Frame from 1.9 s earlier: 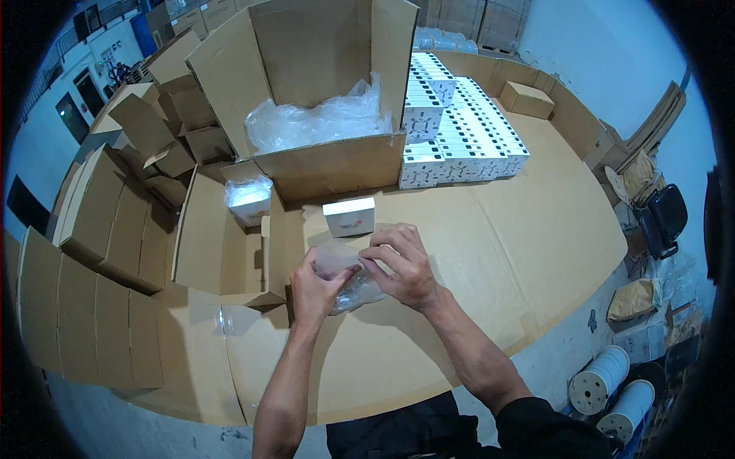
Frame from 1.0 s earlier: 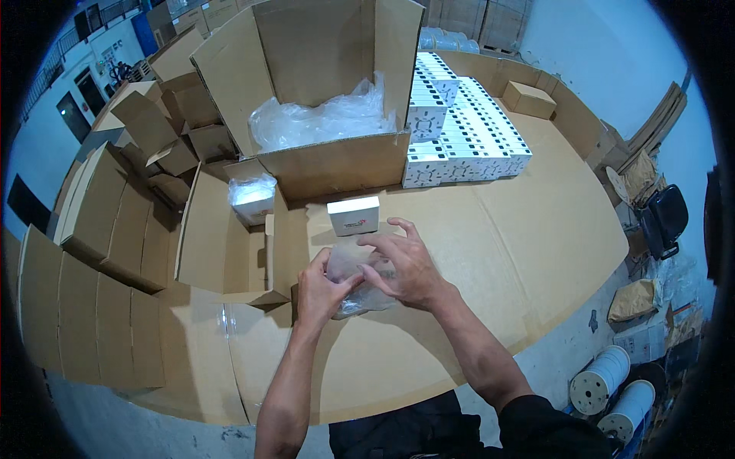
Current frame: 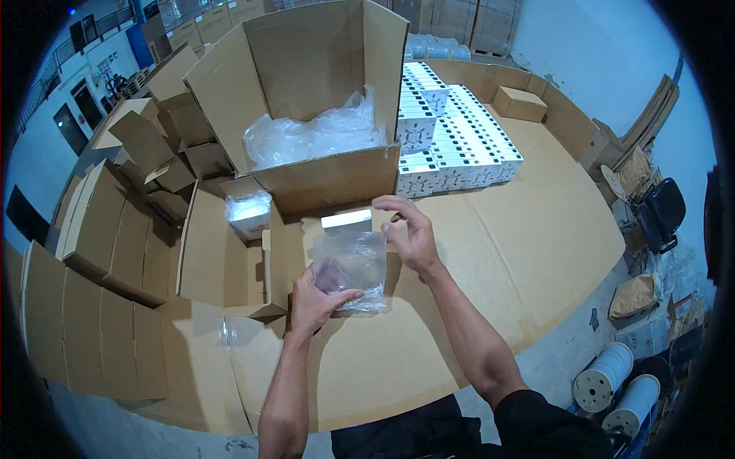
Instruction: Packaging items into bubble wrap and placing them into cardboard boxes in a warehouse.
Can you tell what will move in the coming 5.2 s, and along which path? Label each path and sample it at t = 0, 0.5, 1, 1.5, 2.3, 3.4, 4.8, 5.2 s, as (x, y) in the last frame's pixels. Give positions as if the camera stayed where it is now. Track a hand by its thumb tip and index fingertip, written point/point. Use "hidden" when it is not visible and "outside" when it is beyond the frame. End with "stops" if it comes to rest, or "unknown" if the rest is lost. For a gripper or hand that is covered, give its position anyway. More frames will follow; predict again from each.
small white product box with red logo: (348, 226) (348, 226) (348, 226) (348, 228) (370, 192) (348, 240) (347, 251) (348, 257)
clear bubble wrap pouch: (350, 270) (347, 273) (347, 269) (346, 266) (346, 266) (344, 275) (347, 247) (348, 252)
left hand: (362, 293)/(341, 268) (360, 288)/(338, 265) (359, 287)/(339, 263) (355, 284)/(332, 261) (357, 284)/(332, 260) (353, 281)/(331, 263) (313, 237)/(325, 230) (335, 252)/(335, 244)
right hand: (386, 228)/(376, 206) (357, 260)/(359, 254) (363, 234)/(351, 235) (375, 230)/(363, 212) (392, 212)/(400, 203) (371, 229)/(379, 218) (375, 224)/(373, 218) (360, 252)/(355, 240)

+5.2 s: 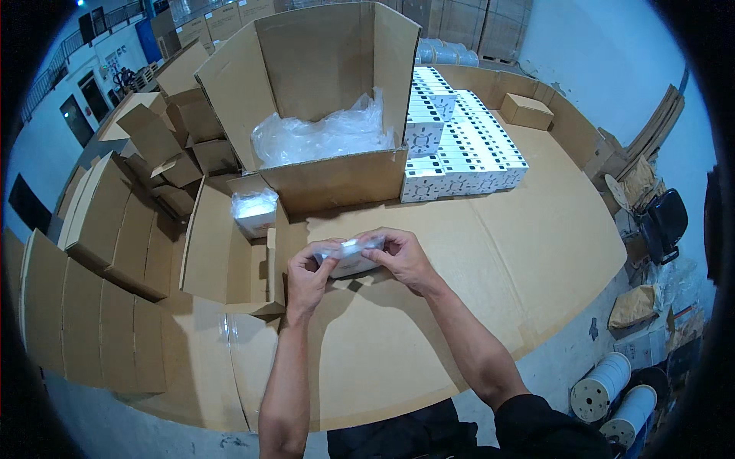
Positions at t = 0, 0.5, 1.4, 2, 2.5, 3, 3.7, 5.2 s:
small white product box with red logo: (351, 258) (353, 256) (355, 258) (349, 257) (350, 252) (298, 195) (256, 211) (250, 221)
clear bubble wrap pouch: (351, 254) (352, 253) (355, 256) (349, 256) (350, 251) (296, 194) (253, 209) (251, 218)
left hand: (339, 253)/(340, 245) (326, 242)/(320, 251) (329, 249)/(326, 239) (346, 254)/(342, 244) (348, 261)/(328, 237) (349, 384)/(332, 353) (348, 381)/(336, 355) (382, 307)/(380, 278)
right hand: (364, 253)/(359, 241) (373, 234)/(373, 219) (367, 256)/(355, 242) (366, 254)/(358, 239) (371, 246)/(362, 233) (329, 198)/(325, 180) (287, 206)/(266, 189) (453, 151)/(449, 141)

